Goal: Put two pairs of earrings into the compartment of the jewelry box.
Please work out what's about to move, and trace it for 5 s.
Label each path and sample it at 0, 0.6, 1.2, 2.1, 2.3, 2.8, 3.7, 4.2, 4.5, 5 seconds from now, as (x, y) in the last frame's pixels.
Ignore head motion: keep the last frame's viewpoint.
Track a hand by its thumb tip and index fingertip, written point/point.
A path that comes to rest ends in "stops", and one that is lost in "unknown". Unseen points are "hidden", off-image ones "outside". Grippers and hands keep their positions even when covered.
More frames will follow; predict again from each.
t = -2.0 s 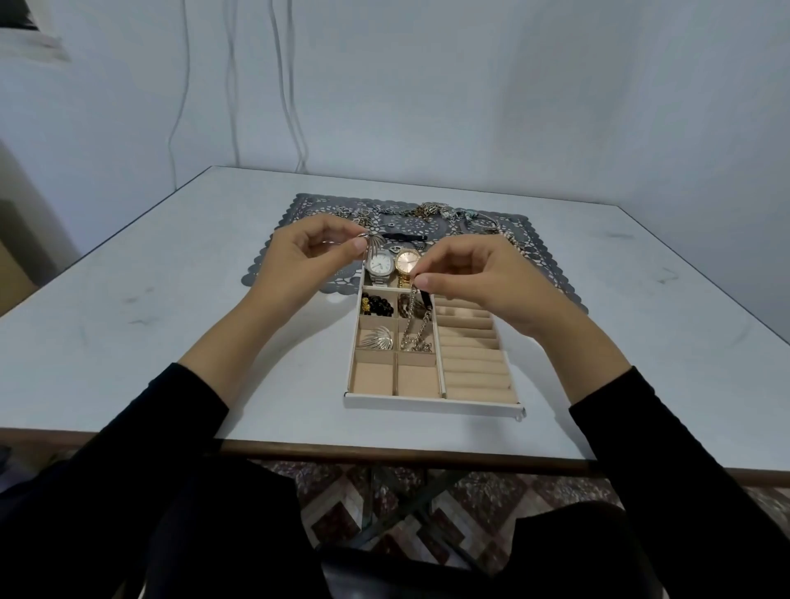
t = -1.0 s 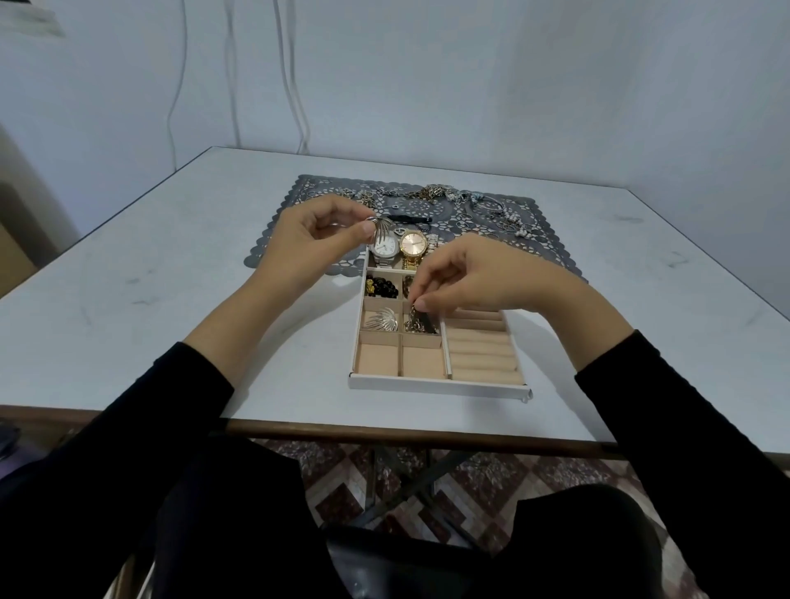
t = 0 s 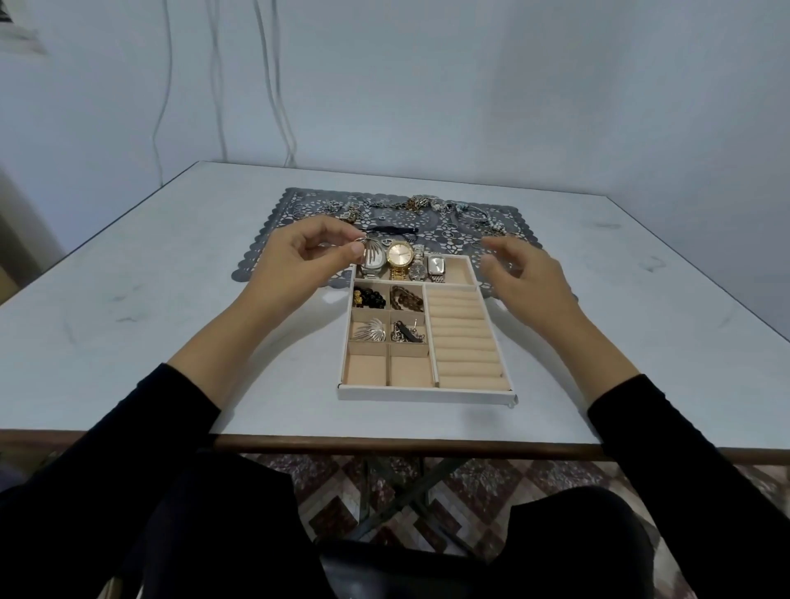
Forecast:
silver wing-shaped earring: (373, 254) (378, 282) (372, 324) (369, 331) stops
white heart earring: hidden hidden hidden hidden hidden (388, 246) (386, 245) (397, 241) (400, 241) (402, 237)
small silver earring: hidden hidden hidden hidden hidden hidden hidden (345, 212) (349, 213) (355, 185)
left hand: (360, 246)/(360, 235) (368, 276)/(375, 263) (373, 319)/(385, 312) (346, 237)/(355, 226) (343, 234)/(347, 217) (357, 224)/(355, 202) (360, 214)/(366, 210) (353, 210)/(360, 208) (355, 211)/(355, 214) (350, 177)/(352, 179)
right hand: (488, 253)/(482, 236) (491, 288)/(491, 288) (492, 287)/(496, 295) (503, 256)/(498, 256) (489, 243)/(486, 232) (435, 231)/(431, 219) (385, 237)/(380, 233) (396, 236)/(393, 233) (398, 237)/(400, 233) (404, 231)/(404, 229)

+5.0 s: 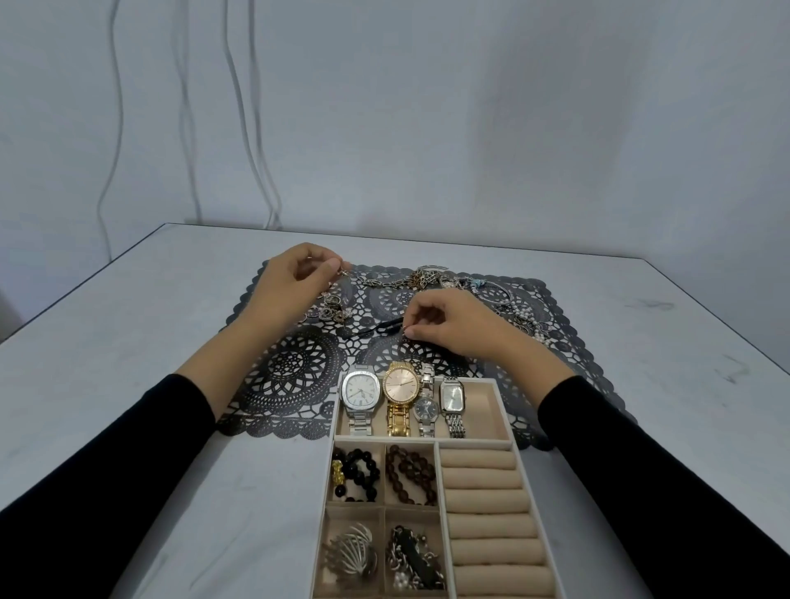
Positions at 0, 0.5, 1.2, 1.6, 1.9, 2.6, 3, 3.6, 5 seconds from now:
white heart earring: (404, 336) (412, 303) (438, 327) (435, 391) (419, 456) (403, 546) (402, 548) stops
small silver earring: (343, 272) (348, 268) (350, 301) (345, 356) (332, 382) (332, 387) (335, 390) (333, 394) (347, 510)
left hand: (337, 262)/(340, 264) (340, 255)/(345, 252) (338, 291)/(346, 284) (331, 347)/(339, 336) (315, 372)/(323, 359) (316, 378)/(326, 369) (318, 382)/(328, 373) (317, 386)/(327, 377) (339, 511)/(353, 497)
right hand: (407, 331)/(406, 329) (415, 303)/(414, 297) (449, 334)/(444, 325) (445, 402)/(437, 389) (428, 471)/(416, 450) (413, 549)/(393, 534) (405, 548)/(383, 543) (524, 405)/(511, 375) (518, 429)/(528, 440)

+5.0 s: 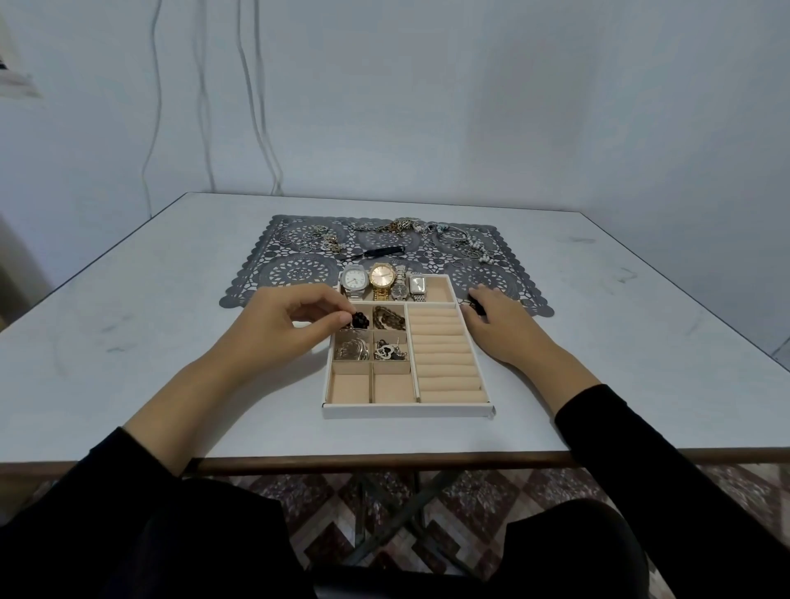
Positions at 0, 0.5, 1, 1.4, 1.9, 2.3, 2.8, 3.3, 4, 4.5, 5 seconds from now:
small silver earring: (349, 329) (352, 339) (353, 349) hidden hidden hidden hidden hidden hidden hidden hidden
gold dangling earring: hidden hidden hidden hidden hidden hidden (361, 240) (363, 241) (369, 226) (381, 210) (397, 216)
small pale ring-drop earring: hidden hidden hidden hidden hidden hidden (335, 245) (335, 242) (334, 228) stops
left hand: (345, 319)/(353, 311) (346, 329)/(354, 324) (329, 287)/(340, 279) (319, 261)/(317, 246) (330, 247)/(327, 226) (339, 245)/(345, 227) (331, 242)/(339, 232) (333, 242)/(339, 238) (332, 227)/(333, 224) stops
right hand: (462, 303)/(471, 314) (462, 303)/(471, 314) (464, 300)/(471, 309) (478, 265)/(472, 261) (419, 248)/(417, 234) (391, 231)/(383, 225) (367, 240)/(353, 231) (368, 241)/(359, 235) (372, 220)/(369, 217) (382, 204)/(384, 198) (403, 210)/(401, 205)

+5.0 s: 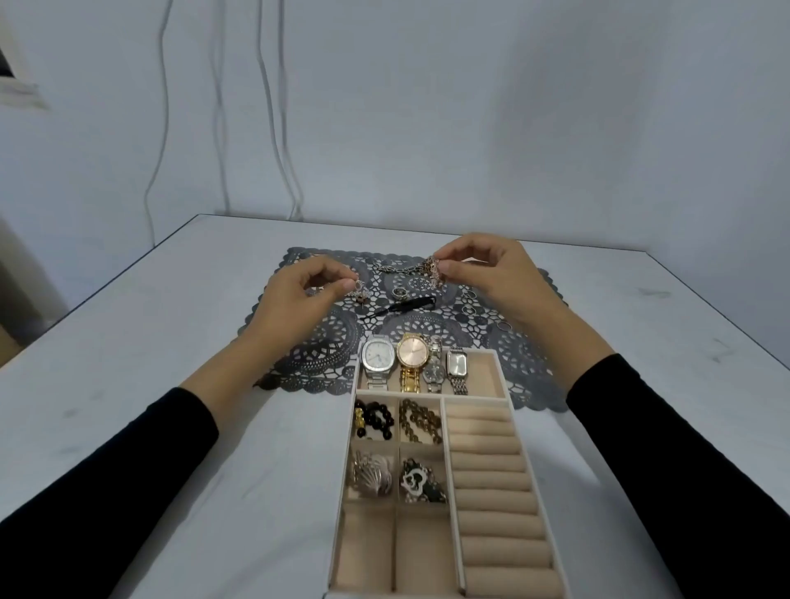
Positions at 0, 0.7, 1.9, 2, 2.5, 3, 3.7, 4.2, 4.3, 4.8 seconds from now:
gold dangling earring: (436, 275) (440, 364) (434, 561) (440, 571) (424, 557) stops
small pale ring-drop earring: (358, 288) (365, 365) (350, 390) (351, 392) (354, 397) (360, 404) (376, 482) (365, 559) stops
left hand: (354, 282)/(355, 278) (358, 363)/(361, 351) (343, 393)/(342, 383) (344, 394)/(344, 385) (349, 398)/(350, 390) (353, 408)/(356, 394) (371, 488)/(380, 465) (371, 562)/(383, 564) (374, 566)/(385, 564) (369, 542)/(394, 526)
right hand: (445, 269)/(441, 260) (443, 353)/(438, 332) (438, 546)/(421, 531) (435, 557)/(417, 545) (426, 548)/(401, 545) (506, 428)/(489, 407) (535, 453)/(531, 418) stops

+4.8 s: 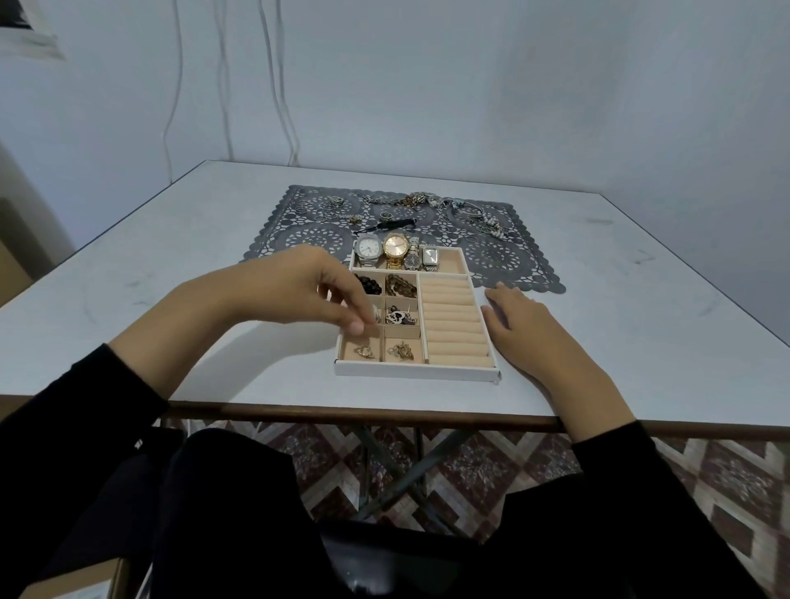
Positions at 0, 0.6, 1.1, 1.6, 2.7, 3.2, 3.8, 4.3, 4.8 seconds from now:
rose-gold beaded earring: (354, 221) (354, 221) (354, 221) (354, 221) (354, 221) (371, 224) (376, 208) (384, 180) (402, 178)
thin hoop earring: (336, 203) (336, 203) (336, 203) (336, 203) (336, 203) (341, 201) (344, 192) (354, 177) (361, 188)
left hand: (364, 331)/(381, 323) (337, 240)/(344, 226) (349, 224)/(349, 205) (348, 213)/(355, 208) (326, 197)/(330, 191) (337, 200)/(341, 200) (341, 191)/(343, 189) (350, 177)/(350, 175) (356, 191)/(356, 185)
right hand: (482, 306)/(483, 289) (499, 249)/(493, 253) (444, 230)/(441, 214) (410, 222)/(399, 211) (369, 211)/(359, 204) (373, 219)/(369, 218) (373, 198)/(371, 195) (386, 169)/(388, 165) (405, 164)/(406, 160)

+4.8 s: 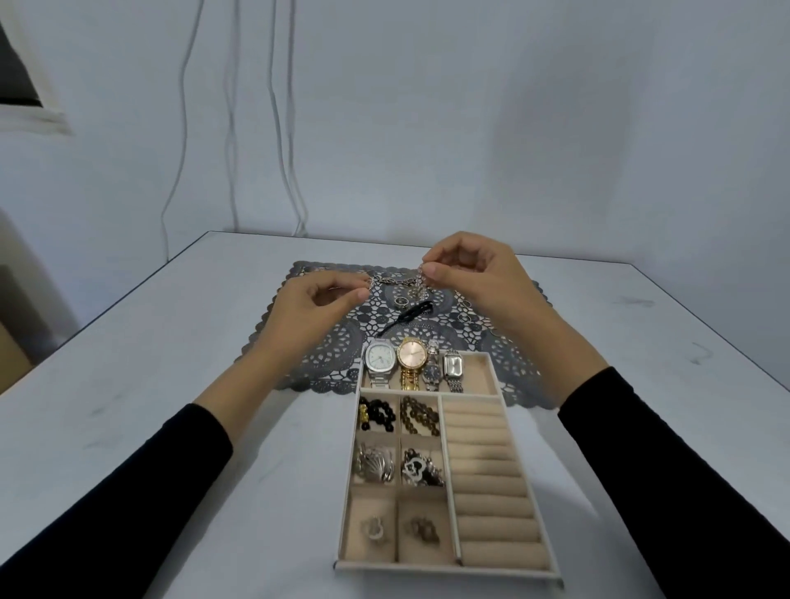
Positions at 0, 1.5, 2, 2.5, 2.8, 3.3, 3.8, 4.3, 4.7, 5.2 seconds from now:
rose-gold beaded earring: (421, 284) (433, 544) (419, 543) stops
thin hoop earring: (372, 289) (368, 387) (372, 392) (372, 398) (374, 403) (387, 467) (375, 535) stops
left hand: (366, 293)/(367, 285) (356, 400)/(357, 390) (360, 404)/(361, 391) (361, 409)/(363, 402) (363, 417)/(364, 405) (373, 495)/(378, 475) (364, 553)/(373, 536) (373, 544)/(390, 537) (358, 503)/(377, 477) (350, 328)/(361, 319)
right hand: (425, 269)/(426, 262) (432, 522)/(422, 499) (421, 528)/(408, 519) (429, 526)/(406, 524) (512, 432)/(496, 411) (538, 461)/(532, 434) (537, 458)/(530, 424) (537, 458)/(530, 425) (535, 457)/(529, 421) (536, 357)/(526, 351)

